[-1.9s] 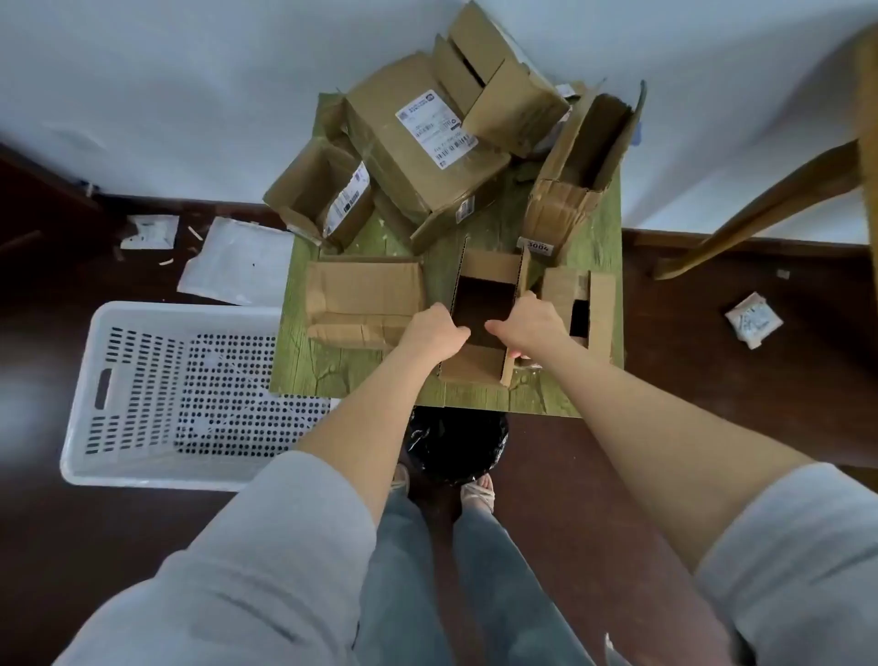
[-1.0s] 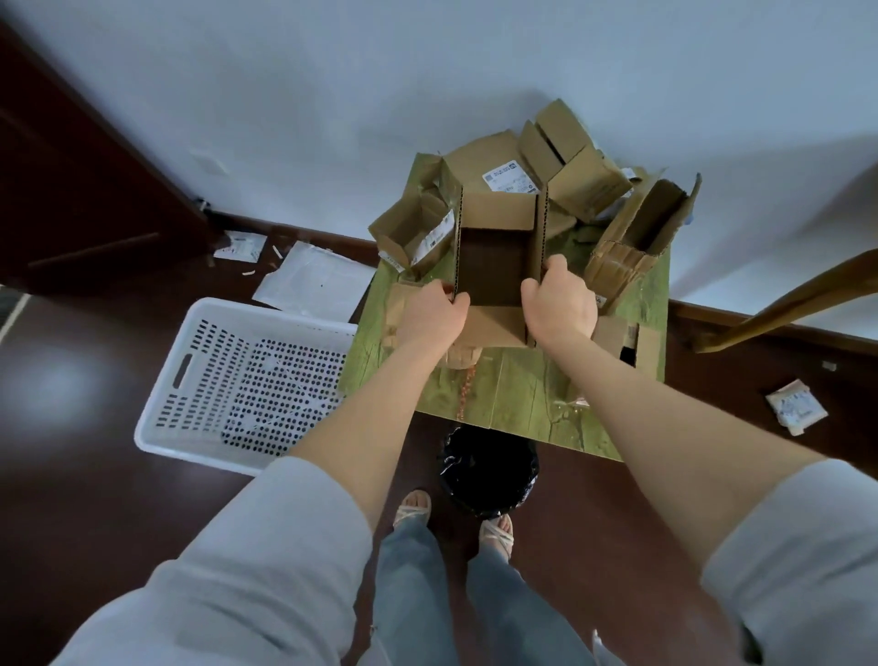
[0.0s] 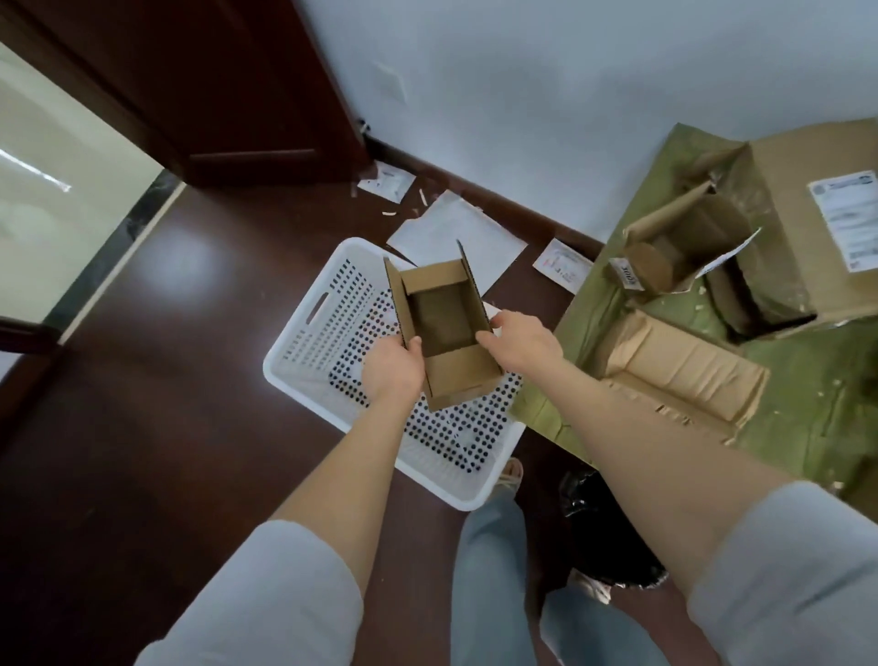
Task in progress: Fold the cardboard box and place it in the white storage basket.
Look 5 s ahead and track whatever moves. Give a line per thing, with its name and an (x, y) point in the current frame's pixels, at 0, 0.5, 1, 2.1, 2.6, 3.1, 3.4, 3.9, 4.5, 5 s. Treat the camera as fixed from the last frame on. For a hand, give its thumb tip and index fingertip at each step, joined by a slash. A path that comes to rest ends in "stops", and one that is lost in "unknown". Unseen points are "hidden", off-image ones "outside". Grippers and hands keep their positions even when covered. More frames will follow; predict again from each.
small open plain cardboard box: (444, 327) (450, 352) (463, 344) (494, 361) stops
creased brown cardboard box: (682, 378) (682, 378) (682, 378) (682, 378) (686, 380) (682, 378) (669, 373) (588, 328) (454, 303) (420, 324)
left hand: (412, 334)/(411, 358) (434, 371)/(436, 376) (463, 375)/(462, 363) (635, 317)/(612, 298) (661, 376)/(596, 324) (661, 360)/(597, 320) (654, 334)/(590, 321) (558, 272)/(514, 285) (433, 251)/(395, 276) (403, 310)/(364, 306)
right hand: (482, 327)/(493, 328) (504, 354)/(495, 355) (508, 345)/(500, 342) (685, 290)/(690, 269) (717, 377)/(792, 375) (701, 357)/(771, 356) (711, 339)/(750, 362) (637, 293)/(648, 323) (465, 313)/(505, 277) (434, 326)/(464, 321)

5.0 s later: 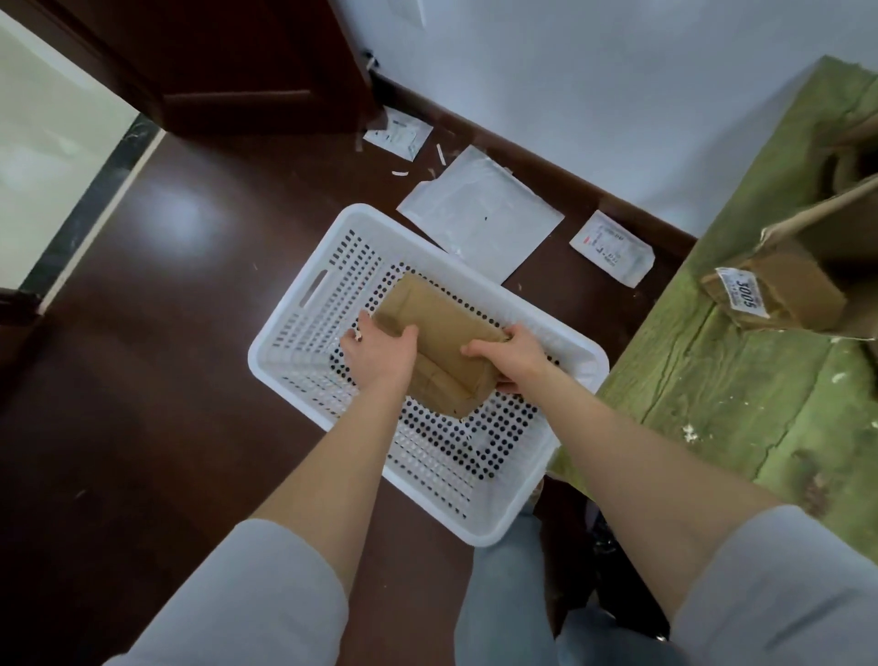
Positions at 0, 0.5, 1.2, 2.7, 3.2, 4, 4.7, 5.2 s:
creased brown cardboard box: (436, 345) (445, 321) (402, 286) stops
open cardboard box labelled 3005: (803, 272) (803, 272) (803, 272) (598, 249) (485, 308) (450, 329) (405, 348) (405, 348)
left hand: (414, 322)/(362, 311) (452, 357)/(430, 352) (592, 321)/(579, 322) (600, 223)/(592, 267) (468, 296)/(474, 300) (459, 326)/(446, 319) (666, 293)/(664, 282) outside
right hand: (455, 346)/(493, 333) (475, 326)/(515, 321) (595, 325)/(621, 319) (673, 303)/(665, 293) (534, 326)/(524, 334) (488, 321)/(503, 299) (699, 293)/(735, 263) outside

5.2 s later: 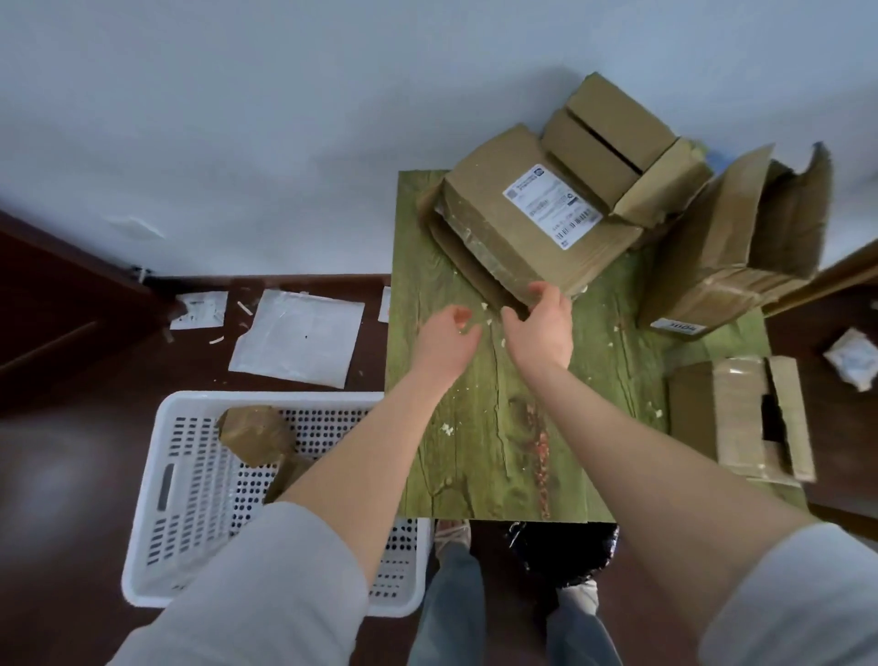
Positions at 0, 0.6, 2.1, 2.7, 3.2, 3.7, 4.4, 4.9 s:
cardboard box with green stripe: (624, 148) (613, 156) (469, 195) (353, 298) (290, 395) (308, 443) (299, 438) (299, 438)
left hand: (482, 324)/(470, 308) (574, 256)/(556, 227) (470, 245)/(422, 255) (308, 364)/(312, 353) (214, 444)/(213, 444) (265, 491)/(269, 495) (284, 442)/(286, 436) (407, 340)/(412, 334)
right hand: (509, 307)/(531, 287) (608, 170)/(661, 210) (572, 230)/(558, 238) (405, 319)/(411, 341) (325, 395)/(317, 370) (324, 460)/(323, 457) (314, 401)/(328, 376) (442, 332)/(454, 296)

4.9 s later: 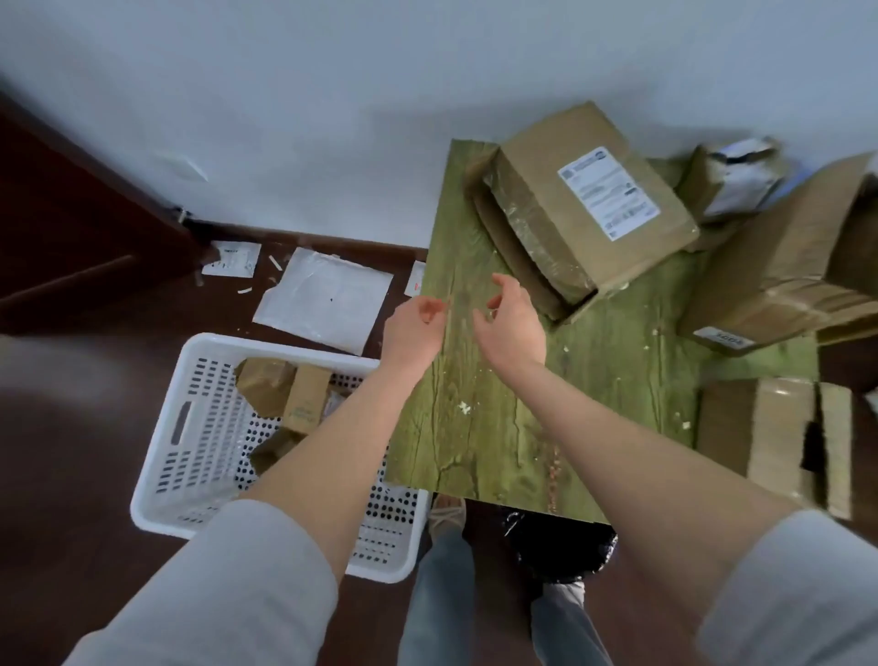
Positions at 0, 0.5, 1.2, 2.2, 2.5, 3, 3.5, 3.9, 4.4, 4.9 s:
small taped cardboard box: (775, 439) (775, 439) (776, 439) (566, 389) (491, 376) (366, 373) (326, 411) (358, 444) (378, 478) (378, 478)
left hand: (441, 309)/(446, 304) (590, 334)/(591, 328) (755, 435)/(707, 390) (550, 366)/(532, 377) (443, 347)/(437, 353) (275, 371)/(275, 364) (210, 428)/(207, 428) (295, 446)/(278, 435) (324, 454)/(319, 449) (408, 366)/(408, 361)
right hand: (478, 306)/(496, 271) (624, 331)/(628, 311) (813, 409)/(870, 391) (610, 370)/(625, 381) (524, 355)/(537, 367) (381, 349)/(390, 342) (349, 375)/(352, 356) (336, 434)/(347, 389) (355, 421)/(362, 401) (405, 352)/(413, 316)

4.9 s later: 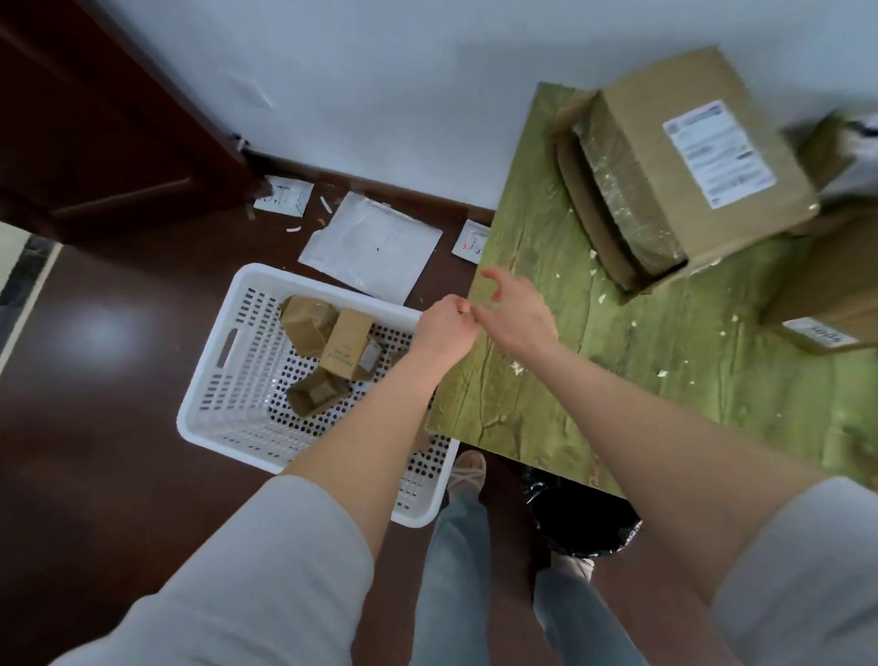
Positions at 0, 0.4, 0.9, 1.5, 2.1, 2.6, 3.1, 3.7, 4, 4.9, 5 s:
tall cardboard box labelled 3004: (830, 286) (830, 286) (830, 286) outside (850, 323) (613, 334) (423, 256) (334, 283) (324, 324) (276, 387) (276, 387)
left hand: (473, 314)/(470, 310) (629, 292)/(615, 279) (876, 315)/(863, 279) outside (810, 310)/(764, 308) (550, 288)/(548, 300) (323, 262)/(348, 295) (245, 328)/(263, 345) (230, 363)/(246, 375) (291, 312)/(285, 297) (325, 295)/(320, 280)
right hand: (472, 299)/(483, 264) (638, 294)/(658, 276) outside outside outside (671, 304)/(657, 298) (460, 275)/(451, 262) (333, 316)/(330, 300) (308, 337)/(312, 335) (327, 302)/(343, 256) (353, 290)/(368, 241)

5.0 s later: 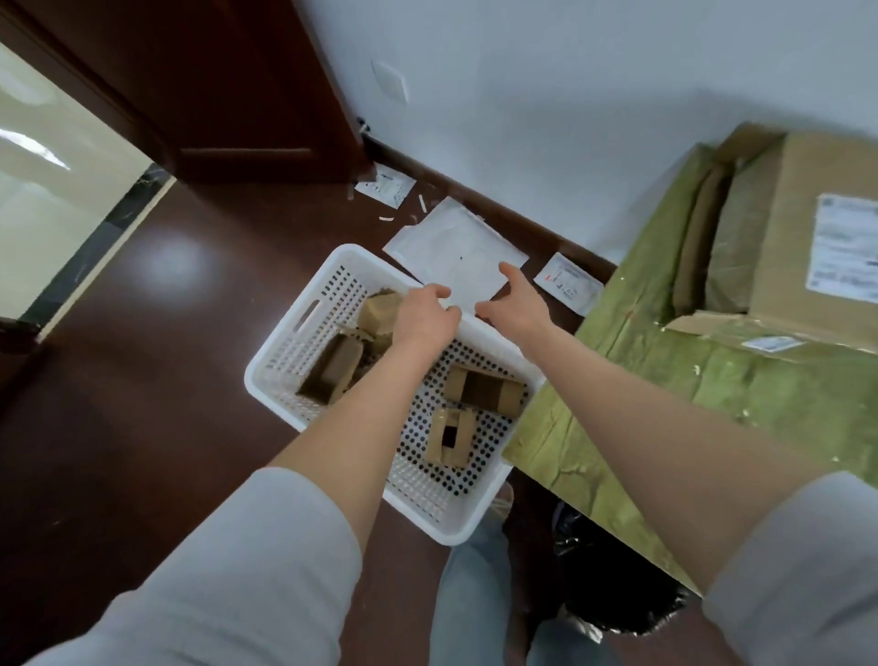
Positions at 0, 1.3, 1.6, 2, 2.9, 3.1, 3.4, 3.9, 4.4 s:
left hand: (450, 303)/(444, 286) outside outside outside outside outside outside/(869, 377) outside outside
right hand: (480, 305)/(502, 261) outside outside outside outside outside outside outside outside

